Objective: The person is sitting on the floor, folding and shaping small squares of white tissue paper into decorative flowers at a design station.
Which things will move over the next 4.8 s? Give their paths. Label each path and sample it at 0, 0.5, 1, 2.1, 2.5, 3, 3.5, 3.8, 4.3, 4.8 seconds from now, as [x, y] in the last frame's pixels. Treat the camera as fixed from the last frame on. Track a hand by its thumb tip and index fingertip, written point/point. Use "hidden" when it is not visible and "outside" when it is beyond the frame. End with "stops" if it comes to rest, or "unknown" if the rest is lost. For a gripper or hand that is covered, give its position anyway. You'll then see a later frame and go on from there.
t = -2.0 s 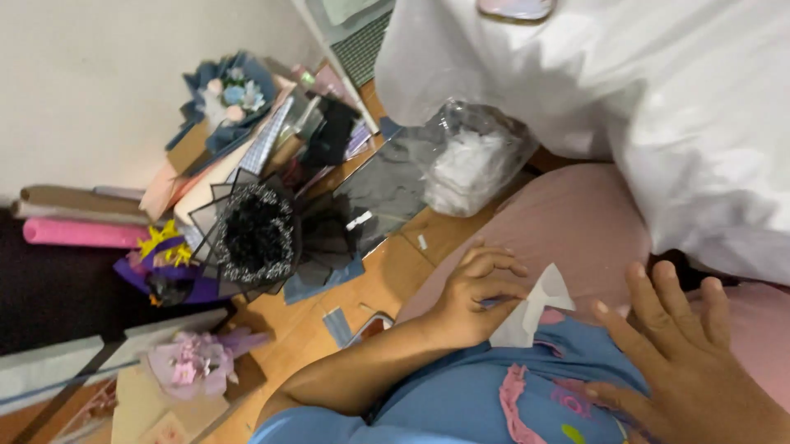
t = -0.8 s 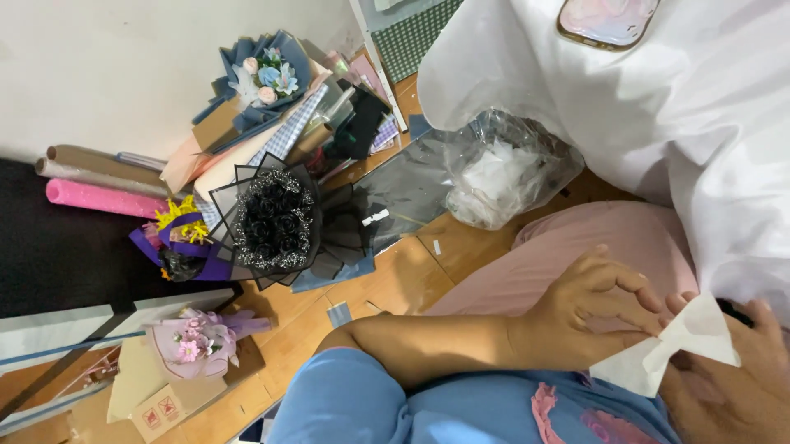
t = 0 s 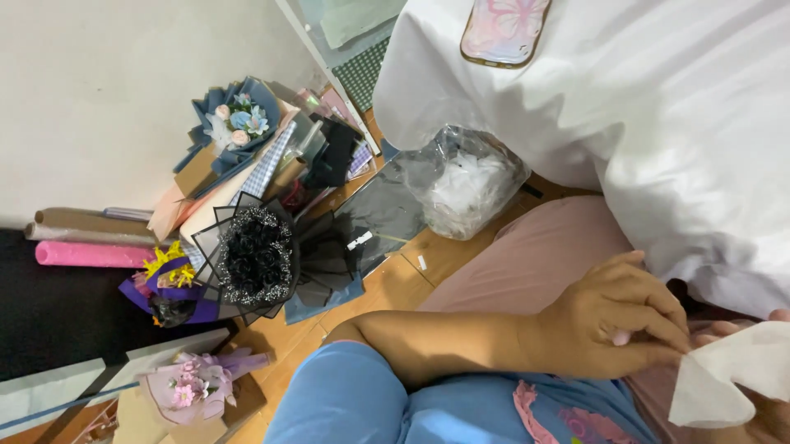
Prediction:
white tissue paper square: [731, 370] [734, 369] [732, 362] [703, 320] [712, 322] [712, 321] [705, 308] [701, 302] [756, 294] [758, 307]
left hand: [675, 361]/[675, 354] [671, 364]/[676, 356] [676, 356]/[680, 346] [695, 345]/[725, 322] [728, 369]/[761, 345] [725, 365]/[755, 338] [716, 348]/[741, 317] [708, 339]/[733, 305] [735, 332]/[759, 313] [718, 340]/[719, 323]
right hand: [729, 364]/[746, 320] [780, 324]/[720, 324] [689, 361]/[747, 314] outside outside outside outside outside outside [769, 372]/[776, 381]

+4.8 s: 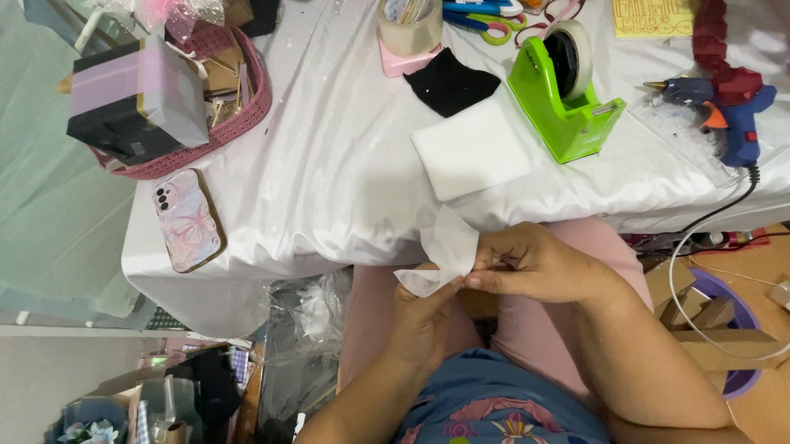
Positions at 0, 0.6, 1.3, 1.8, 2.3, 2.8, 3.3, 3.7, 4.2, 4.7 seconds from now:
white tissue paper square: [444, 252] [452, 258] [444, 266] [455, 276] [458, 252] [445, 250] [447, 262] [448, 262] [454, 252] [449, 248]
left hand: [453, 284]/[445, 274] [457, 288]/[454, 272] [459, 282]/[458, 263] [463, 284]/[437, 247] [458, 273]/[448, 266] [455, 269]/[450, 260] [445, 265]/[448, 267] [455, 285]/[448, 278] [456, 274]/[444, 275] [448, 267]/[445, 268]
right hand: [475, 287]/[485, 286] [477, 278]/[483, 273] [469, 278]/[473, 270] [467, 275]/[470, 278] [470, 266]/[471, 269] [460, 255]/[461, 265] [464, 262]/[454, 260] [461, 282]/[471, 283] [461, 262]/[460, 244] [464, 262]/[464, 256]

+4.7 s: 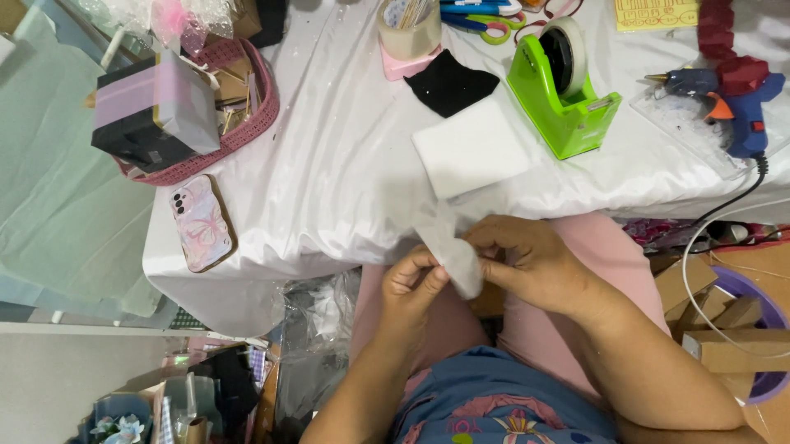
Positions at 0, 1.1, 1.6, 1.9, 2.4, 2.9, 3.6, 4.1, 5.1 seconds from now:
white tissue paper square: [451, 249] [439, 232] [446, 235] [439, 227] [444, 251] [427, 238] [452, 232] [432, 232] [418, 246]
left hand: [450, 267]/[447, 269] [442, 253]/[447, 257] [442, 252]/[446, 248] [447, 256]/[446, 251] [448, 261]/[446, 254] [452, 260]/[448, 247] [448, 255]/[454, 254] [455, 252]/[459, 256] [446, 260]/[443, 258]
right hand: [465, 262]/[465, 257] [454, 254]/[462, 256] [452, 249]/[462, 249] [456, 253]/[464, 252] [451, 256]/[465, 254] [455, 254]/[468, 252] [459, 254]/[480, 260] [457, 254]/[457, 254] [451, 251]/[451, 262]

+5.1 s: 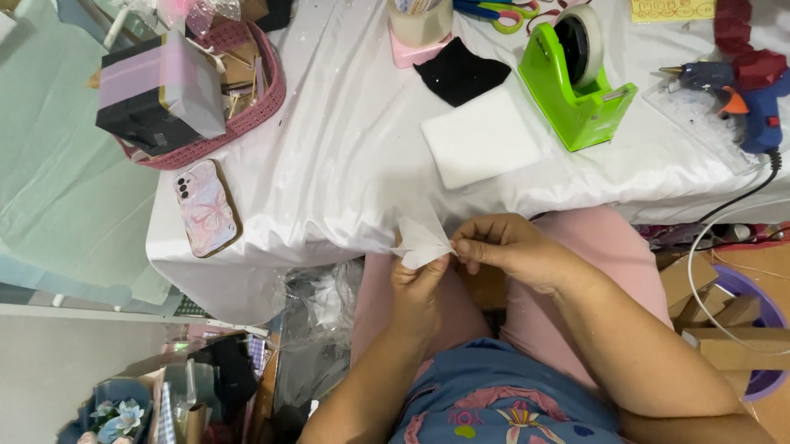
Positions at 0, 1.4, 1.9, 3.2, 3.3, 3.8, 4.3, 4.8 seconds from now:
white tissue paper square: [422, 238] [413, 228] [418, 242] [466, 217] [463, 222] [451, 239] [443, 230] [438, 237]
left hand: [450, 252]/[447, 251] [438, 242]/[443, 231] [450, 249]/[447, 238] [451, 257]/[410, 210] [449, 253]/[427, 218] [437, 247]/[433, 238] [422, 248]/[422, 242] [423, 248]/[423, 244]
right hand: [456, 243]/[455, 254] [449, 239]/[457, 226] [456, 245]/[455, 236] [485, 233]/[479, 225] [480, 238]/[479, 232] [462, 247]/[465, 220] [462, 239]/[466, 234] [459, 242]/[457, 244]

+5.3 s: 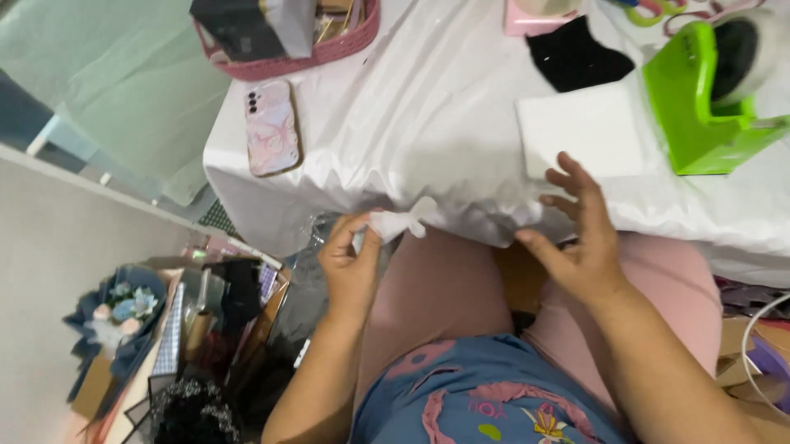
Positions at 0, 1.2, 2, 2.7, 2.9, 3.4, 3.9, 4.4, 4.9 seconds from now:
white tissue paper square: [397, 222] [355, 249] hidden hidden hidden hidden hidden hidden hidden
white tissue paper square: hidden hidden [618, 127] [501, 220] [516, 228] [522, 241] [499, 241] [479, 214] [507, 206]
left hand: [382, 224]/[383, 217] [367, 252]/[345, 226] [487, 268]/[501, 259] [424, 232]/[500, 209] [506, 285]/[510, 232] [514, 254]/[514, 229] [497, 238]/[493, 224] [464, 204]/[471, 195] [491, 215]/[503, 227]
right hand: [515, 229]/[574, 157] [572, 184]/[570, 160] [652, 159]/[656, 137] [516, 236]/[530, 213] [524, 228]/[615, 170] [522, 231]/[570, 185] [521, 242]/[550, 187] [537, 224]/[539, 192] [503, 222]/[505, 229]

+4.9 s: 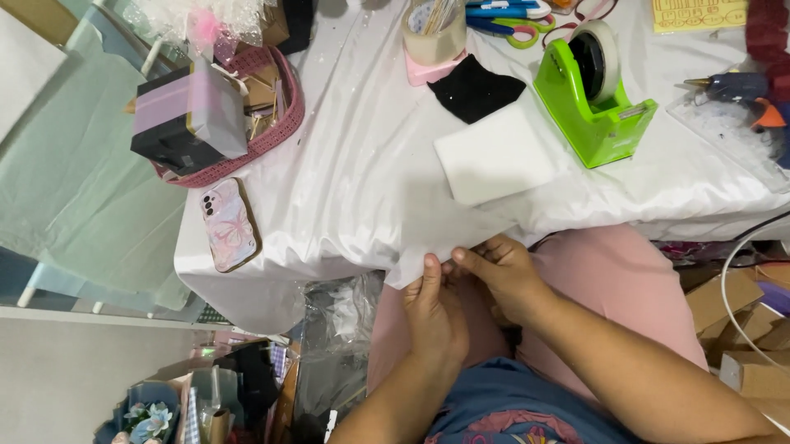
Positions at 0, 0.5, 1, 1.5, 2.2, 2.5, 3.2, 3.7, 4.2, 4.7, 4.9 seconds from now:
white tissue paper square: [442, 237] [444, 246] [436, 247] [439, 247] [449, 260] [454, 267] [445, 259] [458, 256] [449, 254] [444, 261] [460, 270]
left hand: [426, 251]/[440, 258] [434, 250]/[444, 255] [450, 258]/[433, 238] [459, 268]/[442, 245] [459, 270]/[460, 266] [455, 273]/[460, 278] [446, 270]/[453, 271] [449, 266]/[452, 271] [456, 271]/[459, 263] [456, 270]/[465, 264] [460, 276]/[460, 273]
right hand: [445, 251]/[452, 255] [455, 257]/[459, 242] [457, 258]/[452, 258] [461, 256]/[461, 258] [466, 260]/[463, 259] [463, 268]/[463, 264] [465, 276]/[460, 276] [460, 268]/[463, 271] [465, 261]/[458, 260] [462, 267]/[460, 260] [471, 272]/[470, 264]

